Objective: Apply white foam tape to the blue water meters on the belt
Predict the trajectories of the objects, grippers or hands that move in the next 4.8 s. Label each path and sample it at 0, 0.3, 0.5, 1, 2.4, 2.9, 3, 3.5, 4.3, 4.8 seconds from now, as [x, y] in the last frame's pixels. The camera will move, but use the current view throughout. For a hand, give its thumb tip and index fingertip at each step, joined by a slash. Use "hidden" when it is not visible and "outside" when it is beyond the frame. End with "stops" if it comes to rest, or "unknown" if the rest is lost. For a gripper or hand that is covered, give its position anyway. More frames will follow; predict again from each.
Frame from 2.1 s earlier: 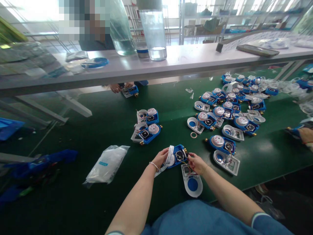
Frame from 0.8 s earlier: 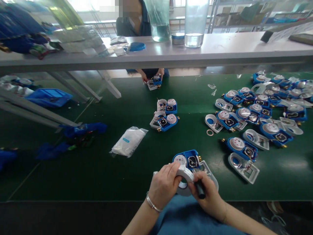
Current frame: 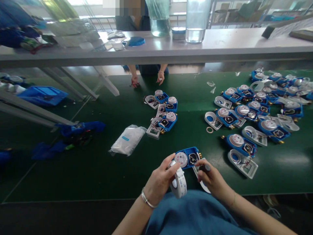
small black battery: [207, 168] [207, 167] [202, 175] [196, 186] hidden hidden hidden hidden hidden hidden
left hand: [173, 172]/[181, 165] [175, 173]/[182, 165] [174, 172]/[179, 163] [179, 171]/[185, 162] [181, 169]/[185, 165] [181, 171]/[182, 169] [181, 171]/[182, 170] [173, 177]/[177, 173] [174, 178]/[179, 176] [175, 180]/[179, 177]
right hand: [198, 172]/[197, 167] [202, 175]/[202, 169] [202, 181]/[199, 173] [200, 189]/[200, 186] [194, 147]/[194, 148] [191, 147]/[192, 150] [191, 147]/[192, 150] [181, 151]/[181, 152] [183, 152]/[182, 155] [178, 151]/[180, 154]

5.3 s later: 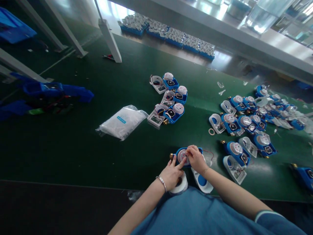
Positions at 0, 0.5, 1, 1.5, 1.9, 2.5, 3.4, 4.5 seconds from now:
roll of white foam tape: [179, 183] [176, 182] [176, 179] [176, 179] [175, 180] [174, 180] [173, 176] [173, 175]
blue water meter with grey cover: [188, 157] [188, 155] [188, 153] [189, 153] [189, 154] [189, 154] [191, 151] [191, 149]
left hand: [178, 179]/[182, 177] [176, 177]/[180, 173] [175, 175]/[179, 172] [177, 175]/[179, 172] [176, 177]/[179, 173] [175, 176]/[178, 173] [173, 172]/[175, 172] [173, 172]/[176, 172]
right hand: [188, 152]/[186, 154] [187, 150]/[183, 150] [188, 147]/[186, 148] [181, 161]/[182, 156] [182, 158]/[181, 157] [183, 159]/[182, 159] [192, 152]/[190, 153] [191, 144]/[190, 146]

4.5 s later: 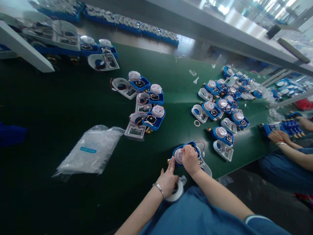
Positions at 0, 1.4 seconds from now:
roll of white foam tape: [175, 190] [180, 183]
left hand: [174, 187]/[177, 185] [180, 174]/[180, 173]
right hand: [184, 150]/[183, 152] [198, 151]/[196, 153]

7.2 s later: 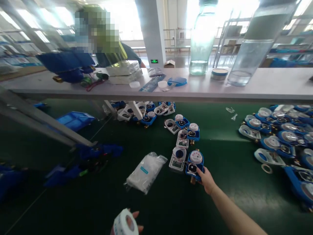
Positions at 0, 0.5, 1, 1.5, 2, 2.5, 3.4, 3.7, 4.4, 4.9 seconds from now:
roll of white foam tape: hidden [182, 228] outside outside outside outside outside outside outside outside
blue water meter with grey cover: hidden [247, 226] [263, 232] stops
small black battery: hidden hidden hidden hidden hidden [259, 234] outside outside outside outside

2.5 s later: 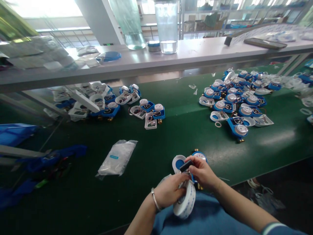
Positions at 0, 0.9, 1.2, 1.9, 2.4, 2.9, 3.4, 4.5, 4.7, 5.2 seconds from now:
roll of white foam tape: [185, 200] [180, 180] [176, 182] [171, 189] [175, 197] [199, 202] [181, 182] [185, 189] [185, 190] [186, 191]
small black battery: [186, 166] [195, 177] [190, 175] [183, 185] [180, 176] [194, 154] hidden hidden hidden hidden
left hand: [185, 190]/[192, 184] [173, 177]/[175, 167] [170, 177]/[174, 167] [168, 180]/[176, 172] [171, 186]/[178, 178] [195, 190]/[200, 187] [183, 176]/[189, 174] [188, 187]/[191, 184] [188, 187]/[191, 185] [190, 188]/[193, 188]
right hand: [191, 165]/[189, 159] [188, 189]/[187, 180] [187, 183]/[183, 175] [189, 187]/[182, 182] [185, 181]/[186, 181] [197, 163]/[198, 164] [208, 171]/[208, 174] [198, 146]/[195, 148] [194, 147]/[192, 149] [193, 149]/[196, 153]

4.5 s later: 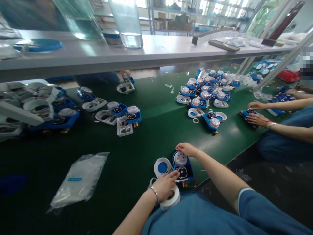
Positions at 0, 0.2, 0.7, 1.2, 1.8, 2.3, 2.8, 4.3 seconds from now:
right hand: [179, 148]/[177, 150] [176, 149]/[174, 152] [175, 152]/[178, 155] [176, 156]/[178, 156] [170, 166]/[174, 163] [170, 156]/[176, 157] [169, 151]/[176, 156] [181, 163]/[177, 165]

